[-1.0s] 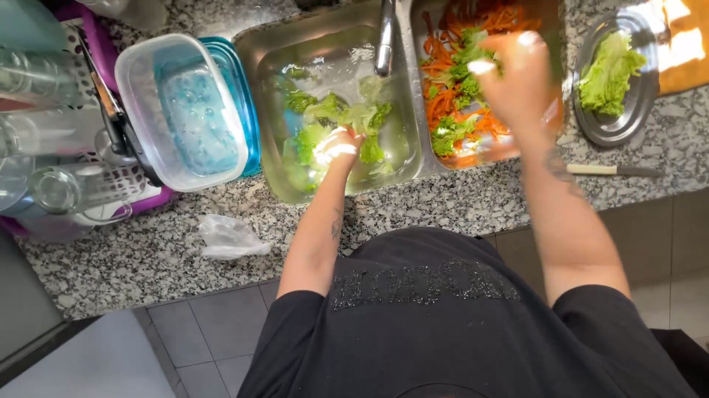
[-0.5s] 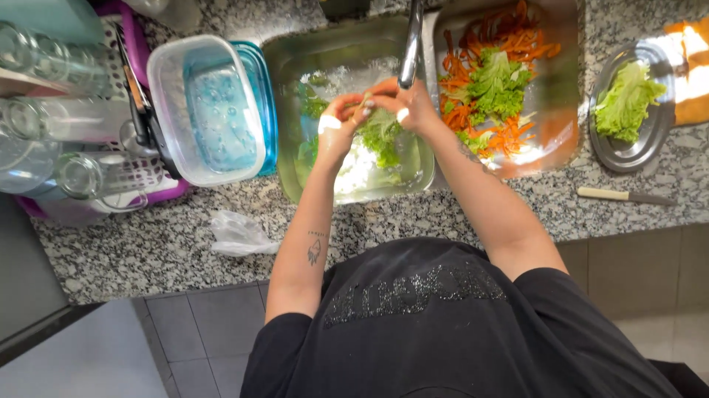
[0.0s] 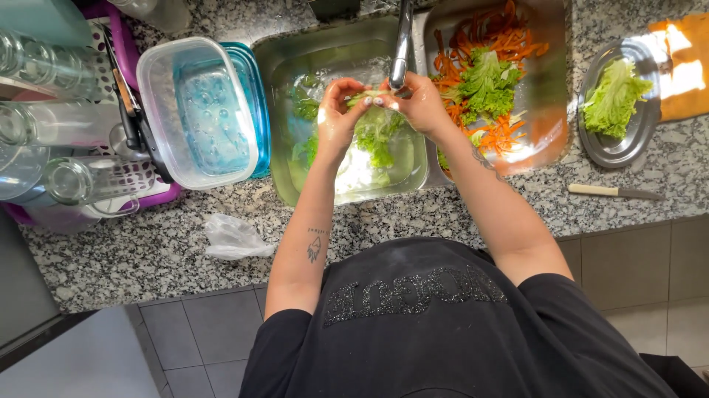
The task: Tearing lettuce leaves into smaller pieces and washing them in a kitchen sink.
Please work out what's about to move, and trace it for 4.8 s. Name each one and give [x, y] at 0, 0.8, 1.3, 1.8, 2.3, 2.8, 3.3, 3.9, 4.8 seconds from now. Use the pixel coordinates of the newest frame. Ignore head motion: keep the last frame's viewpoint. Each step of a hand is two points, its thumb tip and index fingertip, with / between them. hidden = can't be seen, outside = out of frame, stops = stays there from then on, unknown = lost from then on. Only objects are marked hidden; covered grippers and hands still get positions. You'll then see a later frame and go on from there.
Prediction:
large green lettuce leaf: [372, 116] [368, 112] [366, 111] [367, 109] [377, 107] [383, 103] [383, 99] [386, 103] hidden
left hand: [369, 98]/[359, 88] [359, 118]/[357, 115] [361, 113]/[360, 99] [361, 114]/[357, 107] [359, 94]/[366, 90] [369, 102]/[369, 89] [383, 103]/[373, 86] [388, 116]/[383, 101] [343, 204]/[343, 194]
right hand: [376, 99]/[383, 92] [384, 100]/[396, 85] [398, 91]/[416, 70] [373, 94]/[377, 93] [398, 96]/[398, 85] [396, 93]/[403, 82] [381, 92]/[379, 74] [389, 86]/[393, 88] [446, 87]/[431, 128]

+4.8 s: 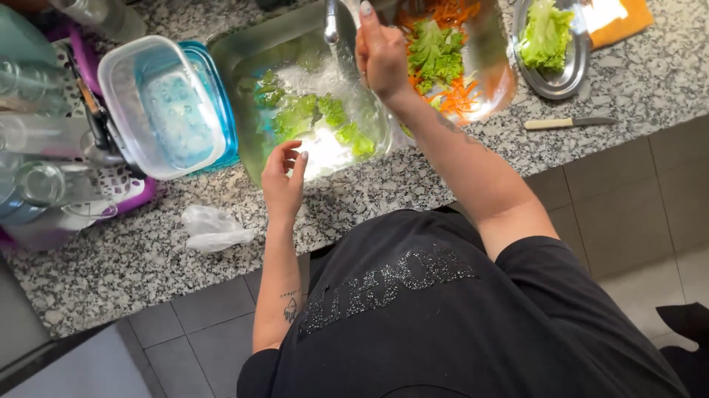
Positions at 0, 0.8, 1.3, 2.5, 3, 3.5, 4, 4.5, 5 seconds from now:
small green lettuce piece: [354, 137] [354, 137] [348, 108] [356, 56] hidden hidden hidden hidden hidden
left hand: [303, 154]/[302, 146] [327, 132]/[327, 131] [356, 118]/[353, 117] [336, 70]/[335, 68] [328, 50]/[326, 40] [316, 77]/[317, 73] [309, 117]/[309, 114] [286, 125]/[284, 123] [305, 106]/[310, 93]
right hand: [366, 11]/[365, 58] [561, 23]/[613, 8] [514, 7]/outside [357, 30]/[354, 44] [340, 41]/[317, 38] [346, 17]/[350, 53] [402, 37]/[409, 60] [523, 21]/outside [344, 60]/[351, 59]

